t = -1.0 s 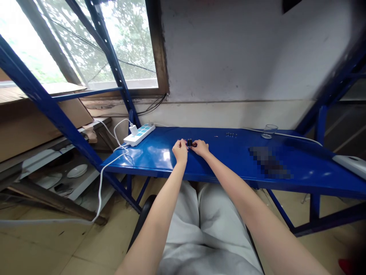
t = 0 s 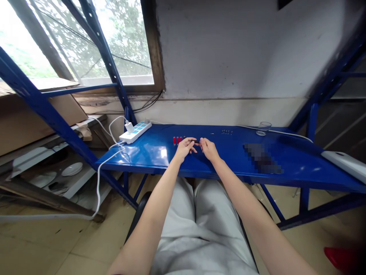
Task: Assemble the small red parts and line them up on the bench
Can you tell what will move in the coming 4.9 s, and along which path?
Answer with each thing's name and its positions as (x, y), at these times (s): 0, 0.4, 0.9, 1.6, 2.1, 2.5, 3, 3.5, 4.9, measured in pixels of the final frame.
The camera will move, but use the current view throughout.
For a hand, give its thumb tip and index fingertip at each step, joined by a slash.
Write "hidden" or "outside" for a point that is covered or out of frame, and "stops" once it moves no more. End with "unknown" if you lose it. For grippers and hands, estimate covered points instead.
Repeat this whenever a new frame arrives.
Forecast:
small black tube part: (197, 144) (197, 143) (196, 143) (193, 142) (192, 139) (193, 141) (194, 144) (195, 145) (207, 136)
left hand: (195, 141)/(196, 140) (196, 142)/(195, 142) (194, 139)/(192, 147) (190, 138)/(189, 147) (189, 137)/(190, 143) (194, 140)/(193, 143) (195, 141)/(194, 143) (195, 143)/(197, 143) (192, 144)/(194, 145)
right hand: (202, 139)/(200, 146) (203, 138)/(202, 147) (202, 139)/(200, 147) (202, 139)/(203, 148) (210, 136)/(210, 146) (198, 141)/(199, 143) (195, 145)/(196, 146) (194, 148)/(196, 150) (207, 138)/(208, 138)

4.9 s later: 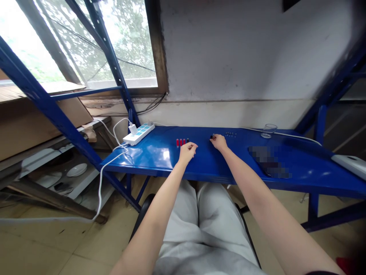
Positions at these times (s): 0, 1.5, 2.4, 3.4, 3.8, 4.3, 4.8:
small black tube part: (188, 141) (188, 141) hidden (200, 145) (203, 142) stops
left hand: (196, 146)/(198, 148) (181, 140)/(185, 140) (194, 146)/(186, 135) (199, 145)/(202, 143) (201, 142)/(202, 140) stops
right hand: (211, 140)/(212, 140) (220, 139)/(219, 137) (215, 142)/(212, 140) (215, 143)/(212, 141) (211, 142)/(209, 145) stops

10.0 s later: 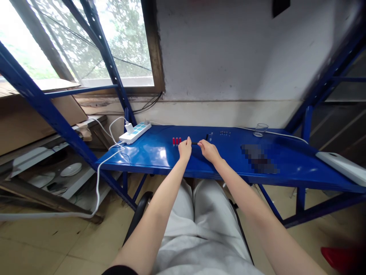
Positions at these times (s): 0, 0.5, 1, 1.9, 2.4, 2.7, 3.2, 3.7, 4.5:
small black tube part: (194, 144) (193, 143) (196, 144) (200, 146) (209, 141) stops
small clear plastic cap: hidden (199, 142) (204, 136) (204, 145) hidden hidden hidden (212, 139) (211, 140)
right hand: (199, 144)/(198, 145) (202, 143)/(200, 144) (209, 139)/(206, 140) (199, 147)/(201, 149) (208, 143)/(209, 144) (208, 142)/(209, 143) (207, 141)/(208, 142) (212, 142)/(212, 142) (210, 142)/(211, 142)

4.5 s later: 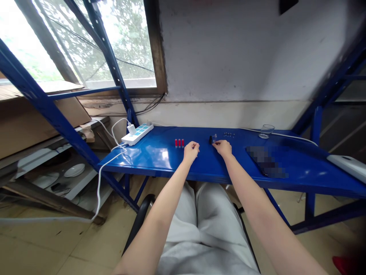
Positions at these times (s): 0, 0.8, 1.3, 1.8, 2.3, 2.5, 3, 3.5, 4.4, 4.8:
small red tube part: (183, 143) (183, 143) (183, 143) (186, 141) (203, 141) (202, 141) (205, 144) (204, 144) (204, 143) (200, 141)
left hand: (198, 145)/(199, 147) (188, 134)/(188, 133) (183, 141)/(183, 140) (186, 140)/(186, 141) (200, 139)/(200, 138) (199, 142)/(199, 140) (204, 145)/(203, 143) (203, 144)/(203, 143) (202, 143)/(202, 143) (198, 140)/(199, 142)
right hand: (214, 144)/(215, 144) (210, 146)/(208, 147) (209, 146)/(207, 147) (209, 146)/(207, 148) (210, 145)/(208, 146) (211, 142)/(209, 146) (210, 142)/(210, 148) (209, 142)/(210, 149) (210, 142)/(210, 148) (215, 139)/(213, 146)

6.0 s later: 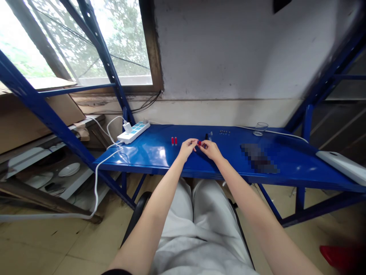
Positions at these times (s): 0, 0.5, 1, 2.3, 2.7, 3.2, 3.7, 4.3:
small red tube part: (200, 144) (210, 140) (207, 139) stops
small red tube part: (176, 141) (176, 141) (176, 141) (176, 141) (176, 141) (176, 141) (176, 141) (190, 130)
left hand: (197, 141)/(198, 141) (193, 140)/(195, 141) (193, 141)/(195, 142) (194, 142)/(196, 143) (196, 145)/(198, 147) (189, 133)/(191, 131) (176, 140)/(176, 138) (187, 130)/(189, 129)
right hand: (199, 146)/(200, 147) (209, 143)/(210, 145) (207, 143)/(208, 145) (210, 143)/(211, 145) (213, 144)/(213, 146) (204, 144)/(204, 147) stops

